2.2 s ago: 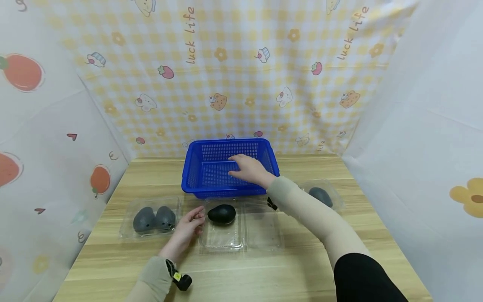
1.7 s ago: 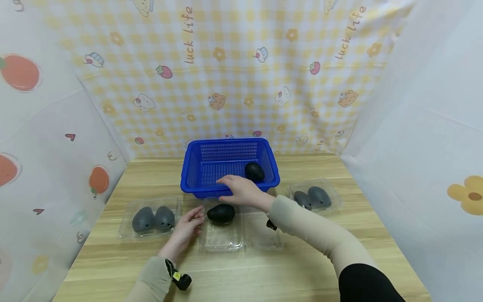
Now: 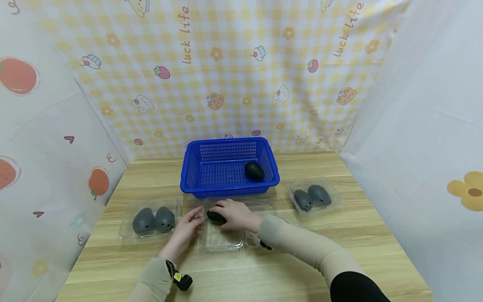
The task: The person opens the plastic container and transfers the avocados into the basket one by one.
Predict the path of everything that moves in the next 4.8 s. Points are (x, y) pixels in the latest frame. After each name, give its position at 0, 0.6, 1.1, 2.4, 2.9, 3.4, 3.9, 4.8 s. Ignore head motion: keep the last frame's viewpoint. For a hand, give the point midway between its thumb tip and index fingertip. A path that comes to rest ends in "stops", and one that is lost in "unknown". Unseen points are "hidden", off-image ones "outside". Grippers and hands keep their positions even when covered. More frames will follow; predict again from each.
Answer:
dark avocado: (217, 217) (217, 219) (217, 218) (217, 207) (218, 204) (220, 202) (221, 195) (222, 180)
right hand: (211, 221) (212, 222) (211, 221) (211, 211) (213, 208) (213, 205) (215, 199) (216, 183)

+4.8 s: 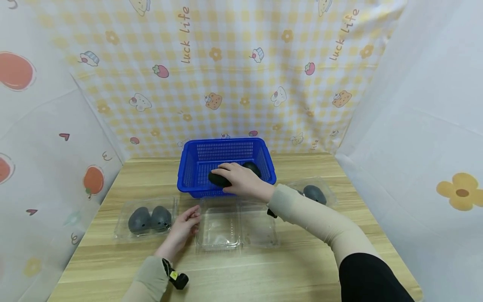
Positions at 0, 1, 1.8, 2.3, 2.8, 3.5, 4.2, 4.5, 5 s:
dark avocado: (220, 180) (231, 165) (235, 167) (236, 168) (238, 170) (240, 172) stops
right hand: (214, 182) (225, 166) (229, 168) (230, 169) (233, 172) (235, 174) stops

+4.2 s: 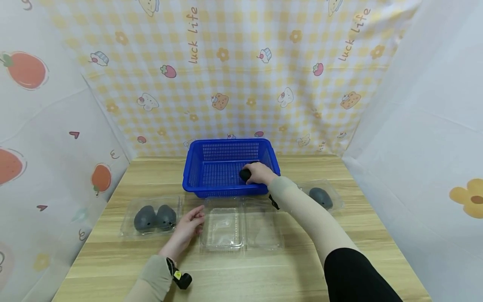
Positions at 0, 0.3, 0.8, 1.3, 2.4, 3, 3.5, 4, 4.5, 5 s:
right hand: (241, 177) (242, 177) (243, 177) (243, 178) (246, 177) (254, 169) (288, 183) (312, 194) (311, 196) unknown

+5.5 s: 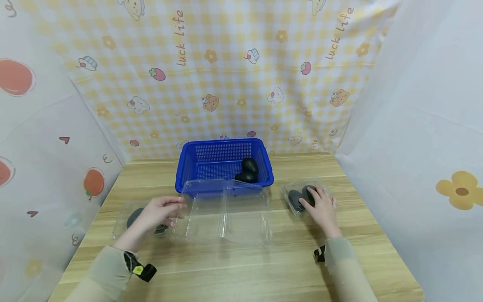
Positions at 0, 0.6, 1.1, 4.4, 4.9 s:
clear plastic clamshell container: (225, 213) (188, 178) (161, 166) hidden (139, 182)
left hand: (179, 204) (148, 176) (116, 166) unknown

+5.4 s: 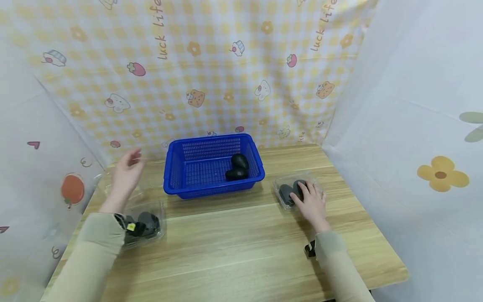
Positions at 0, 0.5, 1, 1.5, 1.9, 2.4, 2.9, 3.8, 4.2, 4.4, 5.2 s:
clear plastic container with two avocados: (297, 192) (295, 195) (292, 199) (290, 200) (289, 201) (286, 202) (282, 204) (265, 208) (254, 210) (249, 211) (229, 213)
left hand: (137, 154) (226, 184) (259, 201) (269, 203) (270, 203) (268, 202) (263, 203) (243, 209) (233, 210) (227, 211) (204, 215)
right hand: (294, 189) (291, 193) (288, 196) (287, 198) (286, 198) (284, 200) (279, 202) (261, 210) (252, 213) (246, 215) (226, 222)

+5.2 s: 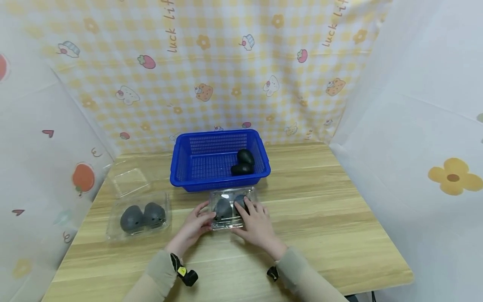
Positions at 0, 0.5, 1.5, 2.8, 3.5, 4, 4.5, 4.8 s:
clear plastic container with two avocados: (233, 208) (224, 210) (222, 210) (223, 210) (222, 211) (223, 211) stops
left hand: (208, 209) (198, 211) (195, 211) (192, 213) (194, 214) stops
right hand: (230, 217) (221, 221) (206, 224) (206, 214) (211, 207) (210, 202) (211, 200) (213, 195)

